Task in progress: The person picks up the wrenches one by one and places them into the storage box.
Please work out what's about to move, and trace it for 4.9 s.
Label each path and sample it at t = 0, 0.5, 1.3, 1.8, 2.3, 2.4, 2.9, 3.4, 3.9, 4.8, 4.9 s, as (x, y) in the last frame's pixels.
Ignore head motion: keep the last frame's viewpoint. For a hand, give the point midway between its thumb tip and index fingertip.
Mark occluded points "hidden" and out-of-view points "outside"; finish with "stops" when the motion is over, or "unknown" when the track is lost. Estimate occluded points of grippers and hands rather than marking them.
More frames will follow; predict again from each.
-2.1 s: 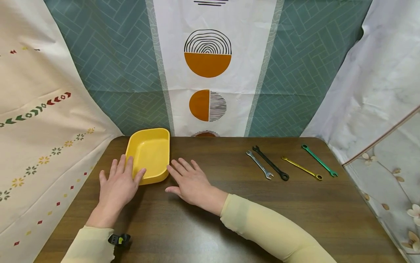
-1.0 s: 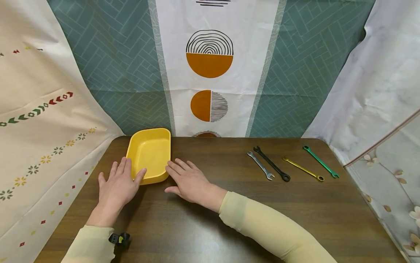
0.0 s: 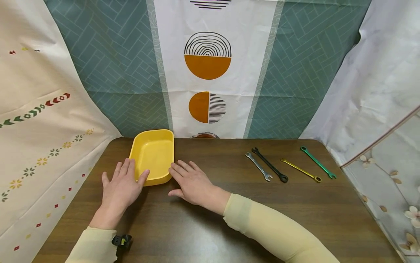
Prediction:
yellow plastic storage box: (152, 157) (156, 157) (161, 157) (164, 157) (166, 157) (167, 157) (169, 157) (171, 156) (174, 156) (181, 156) (182, 156)

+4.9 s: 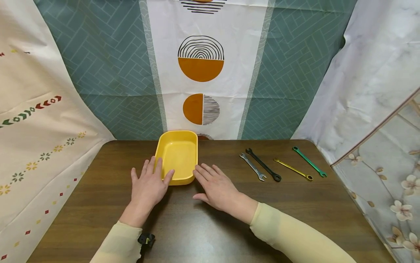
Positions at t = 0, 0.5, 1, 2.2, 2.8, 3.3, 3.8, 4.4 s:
yellow plastic storage box: (177, 158) (180, 158) (185, 158) (193, 158) (198, 158) (201, 159) (204, 159) (206, 159)
left hand: (164, 164) (168, 164) (172, 164) (181, 165) unknown

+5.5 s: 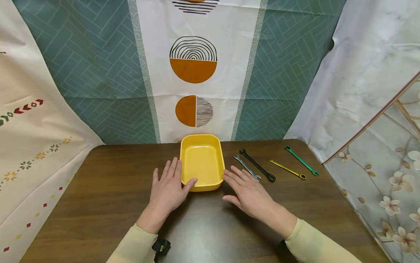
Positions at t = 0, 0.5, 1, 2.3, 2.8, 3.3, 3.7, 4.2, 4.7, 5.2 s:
right hand: (221, 188) (223, 189) (225, 185) (245, 171) (244, 170) (245, 170) (248, 171) (249, 172) stops

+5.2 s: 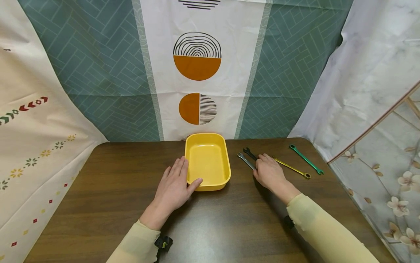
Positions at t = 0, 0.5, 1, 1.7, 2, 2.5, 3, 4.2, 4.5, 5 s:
silver open-end wrench: (251, 166) (251, 166) (251, 167) (248, 168) (248, 169) (248, 169) (248, 170) (248, 157) (245, 155) (237, 150)
right hand: (256, 171) (257, 173) (257, 174) (256, 175) (255, 175) (254, 176) (254, 175) (252, 166) (248, 164) (241, 160)

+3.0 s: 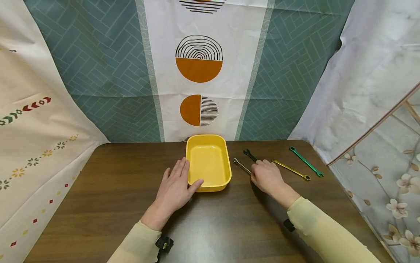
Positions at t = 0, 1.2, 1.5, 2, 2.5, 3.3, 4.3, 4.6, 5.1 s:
silver open-end wrench: (248, 171) (248, 159) (246, 156) (238, 152) (231, 150) (220, 151) (209, 153) (206, 155) (202, 157)
right hand: (254, 176) (252, 167) (249, 165) (242, 162) (233, 161) (222, 161) (211, 162) (208, 163) (204, 165)

